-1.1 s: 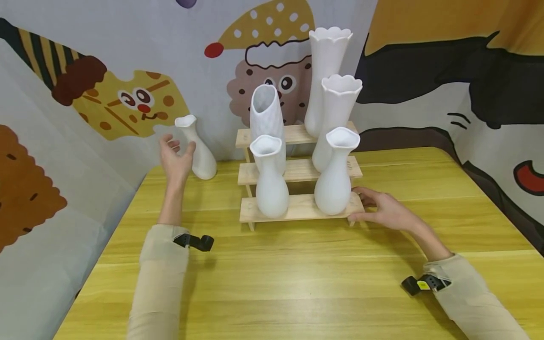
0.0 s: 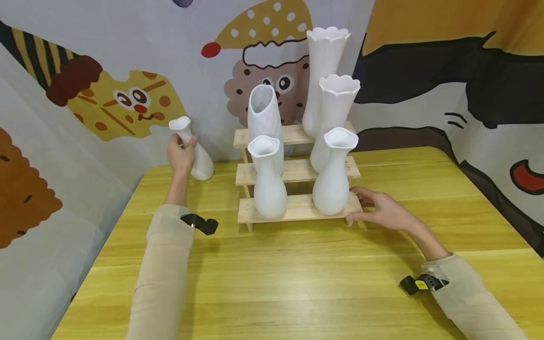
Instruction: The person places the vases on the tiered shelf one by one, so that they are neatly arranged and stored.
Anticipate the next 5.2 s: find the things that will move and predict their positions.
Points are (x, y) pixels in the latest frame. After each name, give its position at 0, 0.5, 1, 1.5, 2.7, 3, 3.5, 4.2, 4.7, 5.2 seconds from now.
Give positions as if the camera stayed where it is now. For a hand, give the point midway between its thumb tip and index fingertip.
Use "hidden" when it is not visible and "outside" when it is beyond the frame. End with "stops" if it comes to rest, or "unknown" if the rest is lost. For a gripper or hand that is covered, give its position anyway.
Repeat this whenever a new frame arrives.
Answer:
white vase with slender neck and wavy rim: (194, 150) (186, 147) (181, 129) (185, 108) (227, 84) (237, 86) (245, 88) stops
left hand: (189, 135) (178, 131) (174, 109) (178, 86) (225, 57) (237, 60) (247, 63) (248, 67) stops

